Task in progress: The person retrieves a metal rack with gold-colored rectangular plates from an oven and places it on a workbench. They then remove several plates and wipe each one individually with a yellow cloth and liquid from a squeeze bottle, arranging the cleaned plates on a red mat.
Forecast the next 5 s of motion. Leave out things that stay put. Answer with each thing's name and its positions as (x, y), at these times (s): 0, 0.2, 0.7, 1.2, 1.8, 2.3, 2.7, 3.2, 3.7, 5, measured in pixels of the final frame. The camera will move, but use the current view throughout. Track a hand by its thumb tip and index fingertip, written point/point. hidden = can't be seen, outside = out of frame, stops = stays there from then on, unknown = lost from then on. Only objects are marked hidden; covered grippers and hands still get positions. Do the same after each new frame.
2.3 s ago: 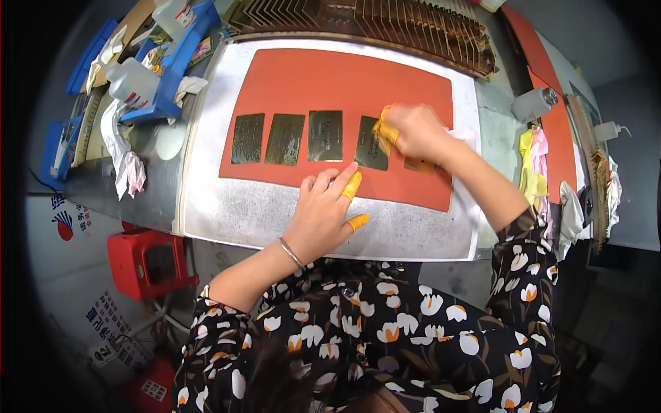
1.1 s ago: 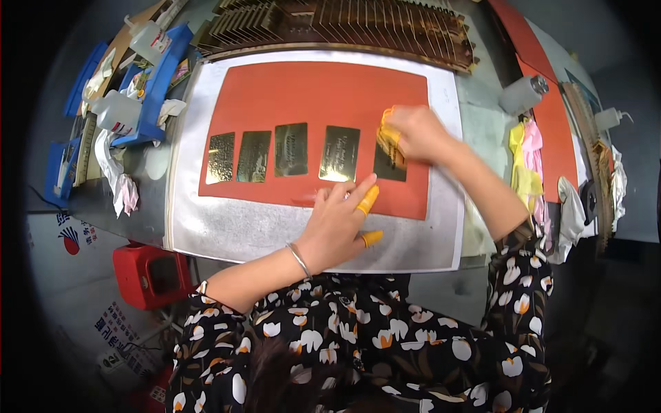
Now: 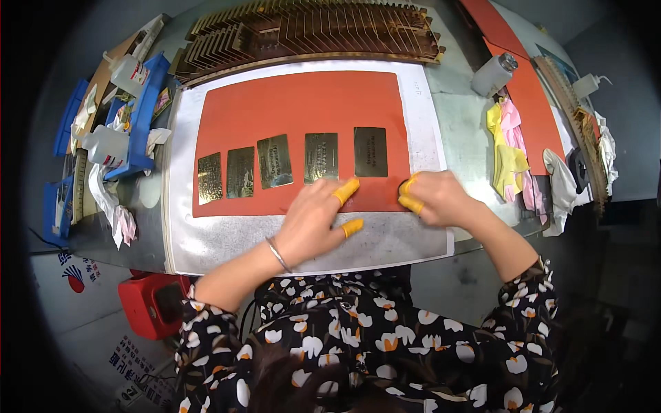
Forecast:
gold rectangular plate: (321, 157) (321, 157) (321, 157) (321, 157) (321, 157) (333, 169) (322, 163) (321, 157) stops
pink cloth wad with dark wiping pad: (409, 195) (413, 180) (369, 200) (444, 141) (445, 143) (451, 146) (455, 144) (460, 147) (461, 146) hidden
left hand: (354, 223)/(353, 183) (358, 201)/(360, 165) (328, 200)/(324, 161) (370, 178)/(361, 128) (369, 183)/(365, 118) (341, 194)/(331, 137) (325, 188)/(322, 125) (281, 187)/(279, 141) (290, 189)/(287, 130) (249, 191)/(241, 133)
right hand: (406, 200)/(411, 197) (411, 181)/(414, 175) (373, 208)/(375, 205) (441, 138)/(441, 136) (442, 139)/(445, 137) (446, 142)/(448, 141) (450, 136)/(450, 137) (456, 137)/(453, 139) (458, 137)/(456, 138) (463, 136)/(461, 134)

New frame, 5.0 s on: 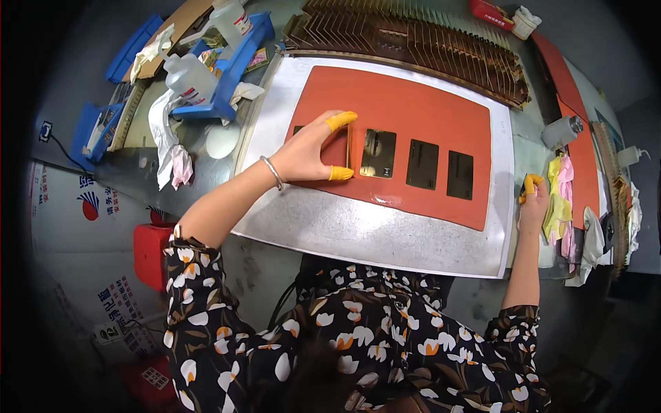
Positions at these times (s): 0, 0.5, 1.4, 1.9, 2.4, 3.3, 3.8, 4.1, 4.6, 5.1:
gold rectangular plate: (299, 131) (311, 158) (304, 150) stops
gold rectangular plate: (349, 148) (332, 153) stops
pink cloth wad with dark wiping pad: hidden hidden (444, 160) (249, 45) (209, 40) (208, 39) (324, 152) (311, 165) (322, 127) (328, 125)
translucent squeeze bottle with red label: (190, 78) (190, 78) (190, 78) (187, 81) (197, 78) (194, 72) (195, 85) (196, 94) stops
left hand: (348, 174)/(355, 117) (306, 174)/(313, 133) (303, 175)/(292, 121) (204, 96)/(173, 91) (214, 87)/(191, 82) (212, 82)/(193, 77) (288, 199)/(286, 166) (289, 198)/(287, 169) (295, 201)/(294, 170) (295, 205)/(293, 174)
right hand: (527, 179)/(525, 177) (531, 182)/(528, 181) (451, 136)/(437, 136) (245, 27)/(236, 32) (207, 29)/(196, 29) (202, 19)/(195, 27) (313, 156)/(320, 148) (313, 166)/(311, 160) (322, 125)/(321, 120) (331, 127)/(328, 125)

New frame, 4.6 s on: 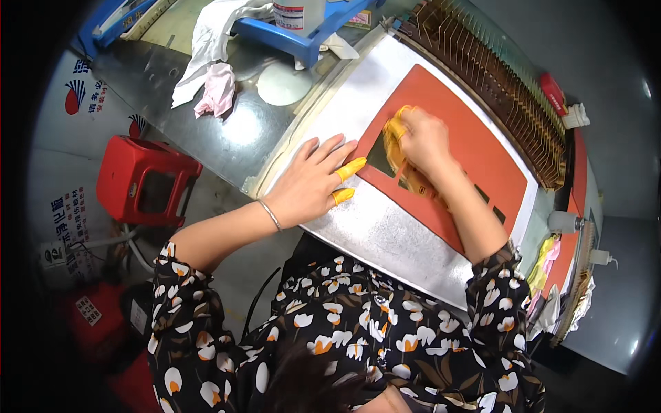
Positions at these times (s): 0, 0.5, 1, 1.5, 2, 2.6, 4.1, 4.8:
pink cloth wad with dark wiping pad: (399, 126) (407, 129) (393, 179) (405, 169) (426, 140) (417, 180) (452, 165) (455, 163)
left hand: (347, 192)/(362, 160) (345, 196)/(359, 164) (343, 193)/(359, 162) (338, 191)/(356, 163) (332, 189)/(348, 165) (329, 182)/(348, 159) stops
right hand: (400, 125)/(400, 119) (409, 132)/(407, 128) (400, 185)/(397, 180) (412, 176)/(409, 174) (426, 147)/(423, 144) (428, 175)/(428, 172) (454, 169)/(452, 165) (453, 166)/(453, 162)

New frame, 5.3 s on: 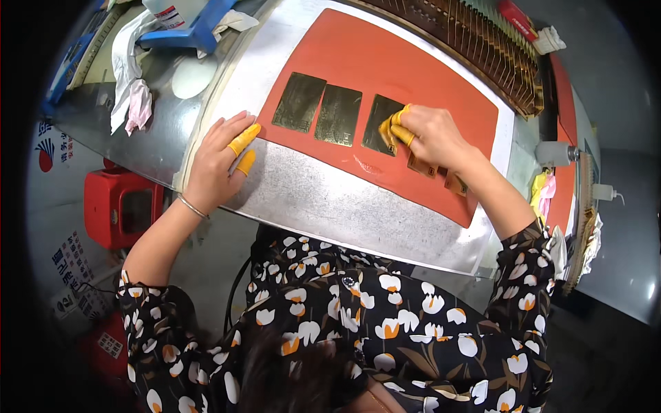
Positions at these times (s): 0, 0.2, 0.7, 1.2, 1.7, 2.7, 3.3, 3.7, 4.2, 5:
pink cloth wad with dark wiping pad: (400, 126) (400, 130) (394, 95) (425, 164) (386, 141) (420, 158) (421, 151) (435, 129) (429, 121) (433, 132)
right hand: (401, 131)/(404, 129) (403, 137)/(405, 135) (393, 99)/(394, 96) (426, 167)/(430, 162) (389, 146)/(392, 139) (420, 159)/(427, 155) (416, 154)/(422, 154) (437, 131)/(438, 130) (428, 123)/(428, 121) (436, 135)/(434, 133)

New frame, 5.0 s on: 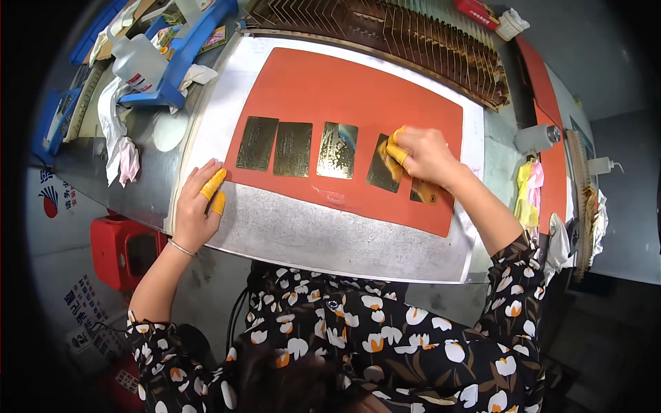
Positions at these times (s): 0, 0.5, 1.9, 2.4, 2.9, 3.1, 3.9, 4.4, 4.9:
pink cloth wad with dark wiping pad: (397, 147) (371, 221) (392, 184) (404, 166) (394, 206) (430, 194) (319, 182) (246, 79) (178, 13)
right hand: (400, 150)/(398, 148) (375, 226)/(380, 225) (396, 189)/(399, 187) (409, 170)/(407, 168) (399, 211)/(404, 207) (442, 170)/(429, 171) (301, 152)/(294, 150) (245, 61)/(228, 60) (179, 1)/outside

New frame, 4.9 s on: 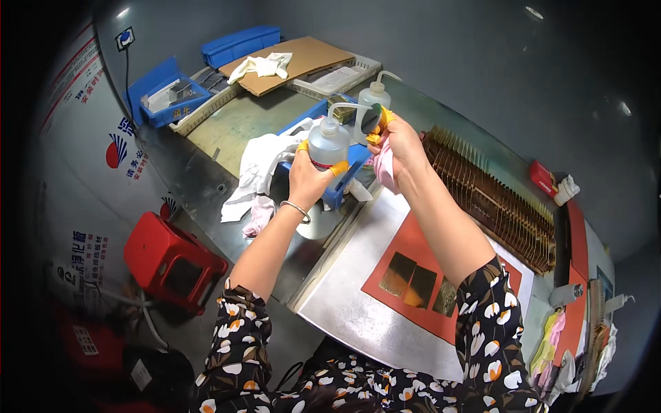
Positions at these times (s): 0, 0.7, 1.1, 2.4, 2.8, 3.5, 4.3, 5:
pink cloth wad with dark wiping pad: (378, 135) (373, 136) (366, 133) (486, 307) (492, 298) (480, 326) (492, 322) (476, 332)
left hand: (344, 165)/(315, 141) (339, 163)/(316, 148) (334, 163)/(313, 147) (520, 406)/(526, 412) (541, 400)/outside (423, 343)/(434, 334) (423, 335)/(435, 323) (467, 292)/(482, 280)
right hand: (382, 124)/(371, 112) (376, 117)/(365, 108) (371, 122)/(362, 110) (487, 310)/(486, 309) (494, 301)/(493, 299) (480, 327)/(484, 326) (488, 333)/(489, 332) (475, 334)/(477, 331)

